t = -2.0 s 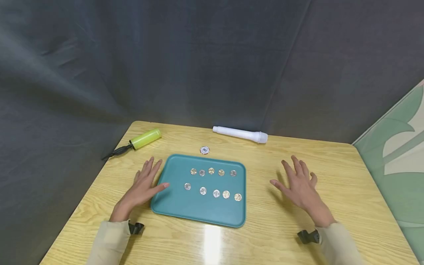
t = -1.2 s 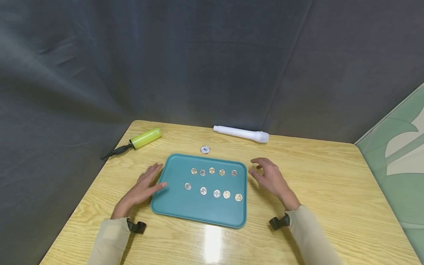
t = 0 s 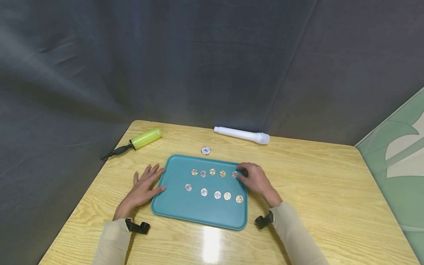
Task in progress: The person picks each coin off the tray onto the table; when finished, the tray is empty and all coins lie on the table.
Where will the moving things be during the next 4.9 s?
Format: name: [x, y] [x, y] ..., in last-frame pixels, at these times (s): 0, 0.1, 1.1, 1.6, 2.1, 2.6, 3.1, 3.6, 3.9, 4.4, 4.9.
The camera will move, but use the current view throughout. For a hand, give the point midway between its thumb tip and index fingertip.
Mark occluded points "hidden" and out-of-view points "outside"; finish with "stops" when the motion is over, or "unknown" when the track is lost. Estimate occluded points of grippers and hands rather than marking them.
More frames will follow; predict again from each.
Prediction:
silver coin: [235, 174] [235, 174] [235, 174] [235, 174] [235, 174] [235, 175] [239, 174] [248, 173] [254, 174] [259, 178] [259, 178]
right hand: [241, 171] [240, 171] [237, 172] [236, 173] [237, 175] [238, 175] [243, 172] [254, 171] [261, 172] [266, 176] [265, 176]

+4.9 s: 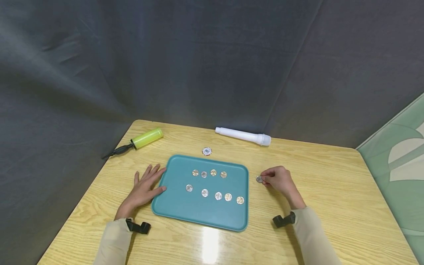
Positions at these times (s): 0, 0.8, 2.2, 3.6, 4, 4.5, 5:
gold coin: [224, 174] [224, 174] [224, 174] [224, 174] [225, 175] [227, 175] [235, 173]
right hand: [266, 177] [268, 172] [231, 169] [225, 174] [226, 175] [230, 174] [242, 172]

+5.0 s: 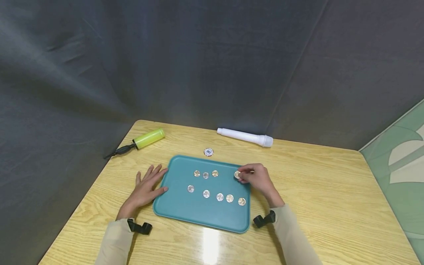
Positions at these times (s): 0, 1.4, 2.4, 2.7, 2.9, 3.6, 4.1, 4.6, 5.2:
gold coin: [237, 174] [272, 180] [275, 183] stops
right hand: [243, 173] [279, 178] [281, 182] [281, 182] [281, 182] [280, 171] [260, 167] [241, 166] [226, 169]

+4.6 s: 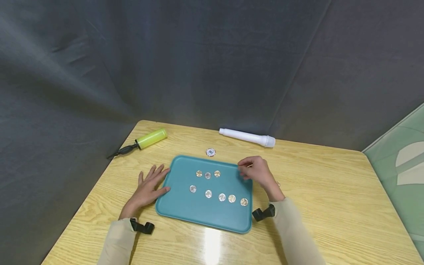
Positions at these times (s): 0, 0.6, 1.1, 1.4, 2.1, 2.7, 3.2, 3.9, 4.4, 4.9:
gold coin: [217, 174] [217, 174] [217, 174] [217, 174] [216, 174] [217, 174] [219, 176] [227, 174] [241, 173] [257, 174]
right hand: [243, 166] [229, 169] [221, 171] [219, 173] [218, 173] [219, 175] [222, 174] [233, 172] [248, 171] [265, 172]

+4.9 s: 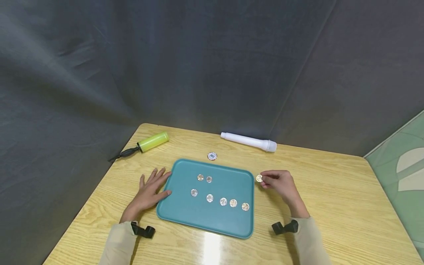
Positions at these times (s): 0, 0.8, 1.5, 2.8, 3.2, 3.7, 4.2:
gold coin: [259, 178] [282, 182] [291, 189] stops
right hand: [267, 176] [289, 180] [297, 187] [298, 184] [291, 180] [273, 176] [250, 172]

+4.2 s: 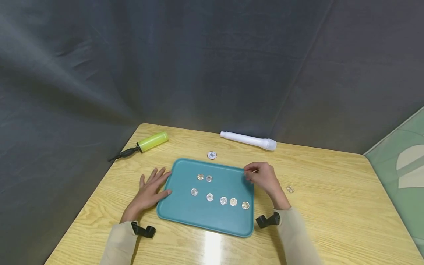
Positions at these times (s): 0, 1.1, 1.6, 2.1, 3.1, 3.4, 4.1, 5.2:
silver coin: [209, 178] [209, 178] [209, 178] [208, 178] [216, 180] [223, 179] [252, 177] [288, 182]
right hand: [249, 171] [215, 178] [211, 177] [210, 179] [221, 179] [228, 177] [259, 175] [296, 181]

